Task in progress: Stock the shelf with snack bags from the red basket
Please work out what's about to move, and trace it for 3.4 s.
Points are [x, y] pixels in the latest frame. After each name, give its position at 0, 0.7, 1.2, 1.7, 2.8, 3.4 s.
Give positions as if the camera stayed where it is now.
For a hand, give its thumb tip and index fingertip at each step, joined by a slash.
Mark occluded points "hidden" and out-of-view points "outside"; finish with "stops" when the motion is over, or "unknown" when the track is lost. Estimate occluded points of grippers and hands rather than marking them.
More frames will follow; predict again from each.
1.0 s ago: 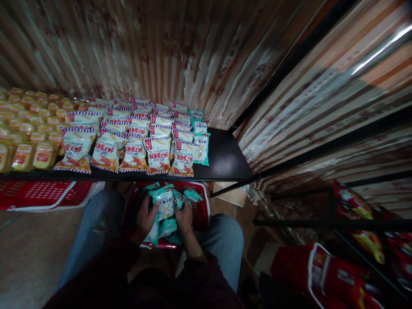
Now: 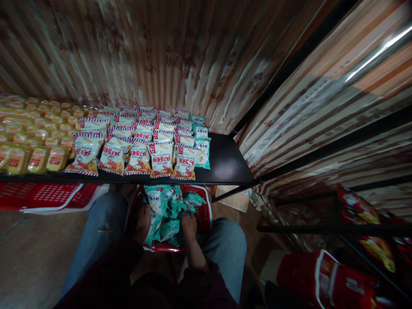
teal and white snack bag: [154, 201] [154, 203] [154, 204] [151, 204] [153, 204] [166, 217]
left hand: [148, 207]/[152, 209] [149, 215]/[152, 218] [148, 216]/[152, 220] [145, 216]/[149, 220] [153, 202]/[150, 190] [164, 222]/[167, 206]
right hand: [183, 214]/[184, 211] [184, 221]/[182, 225] [186, 222]/[183, 225] [185, 220]/[182, 224] [179, 209]/[180, 198] [184, 206]/[184, 200]

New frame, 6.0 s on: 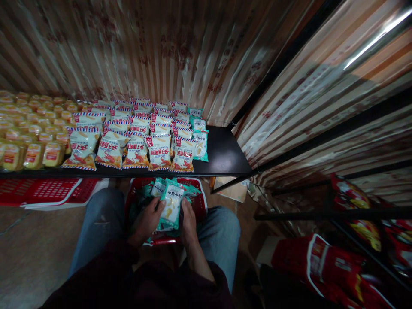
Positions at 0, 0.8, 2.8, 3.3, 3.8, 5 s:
teal and white snack bag: [171, 205] [168, 203] [171, 206] [179, 206] [190, 200] [215, 165]
right hand: [185, 202]/[182, 197] [176, 214]/[174, 202] [171, 212]/[175, 199] [175, 215]/[183, 199] [197, 208]/[199, 196] [222, 168]/[218, 166]

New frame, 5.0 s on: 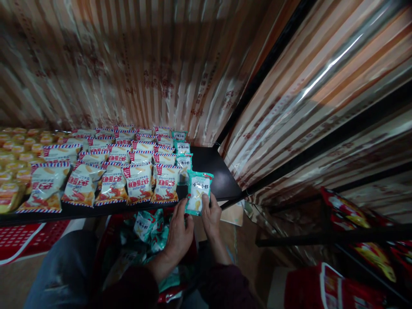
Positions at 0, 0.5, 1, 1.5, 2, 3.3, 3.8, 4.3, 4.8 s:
teal and white snack bag: [198, 192] [194, 181] [191, 178] [191, 177] [191, 176] [189, 176] [192, 176] [190, 175] [188, 175]
left hand: [187, 216]/[187, 199] [190, 209]/[187, 191] [192, 207]/[188, 188] [187, 205]/[193, 189] [183, 200]/[188, 185] [184, 199]/[186, 186] [183, 199]/[186, 185] [180, 200]/[185, 188] [179, 198]/[183, 186]
right hand: [205, 195]/[202, 192] [200, 184]/[199, 180] [197, 182]/[197, 176] [197, 181]/[196, 176] [191, 181]/[200, 170] [188, 174]/[196, 166] [191, 173]/[199, 164] stops

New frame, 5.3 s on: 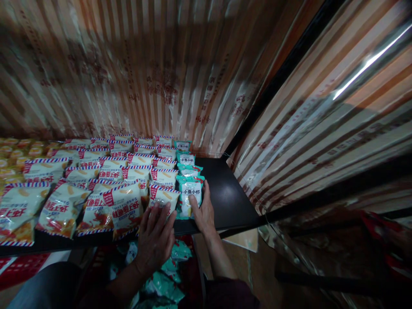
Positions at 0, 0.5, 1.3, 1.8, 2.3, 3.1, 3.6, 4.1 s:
teal and white snack bag: [132, 253] [132, 253] [132, 253] [132, 253] [132, 253] [132, 253] [136, 255] [134, 274]
left hand: [173, 229]/[177, 213] [173, 218]/[172, 203] [177, 218]/[178, 204] [182, 222]/[188, 212] [184, 221]/[190, 210] [145, 290]/[158, 281] [123, 270]/[128, 246] [130, 278]/[132, 260]

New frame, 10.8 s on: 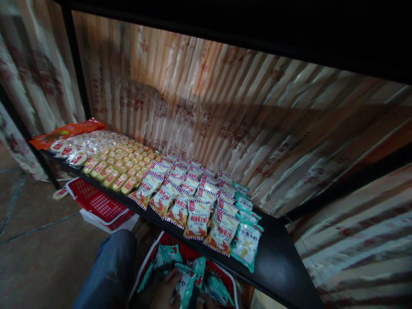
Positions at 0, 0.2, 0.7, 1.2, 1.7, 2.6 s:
white snack bag with striped edges: [146, 189] [146, 189] [149, 186] stops
left hand: [175, 296]/[183, 274] [166, 240]/[173, 228] [147, 198]/[147, 187] [149, 194]/[148, 183] [150, 191]/[150, 178] [151, 190]/[149, 178]

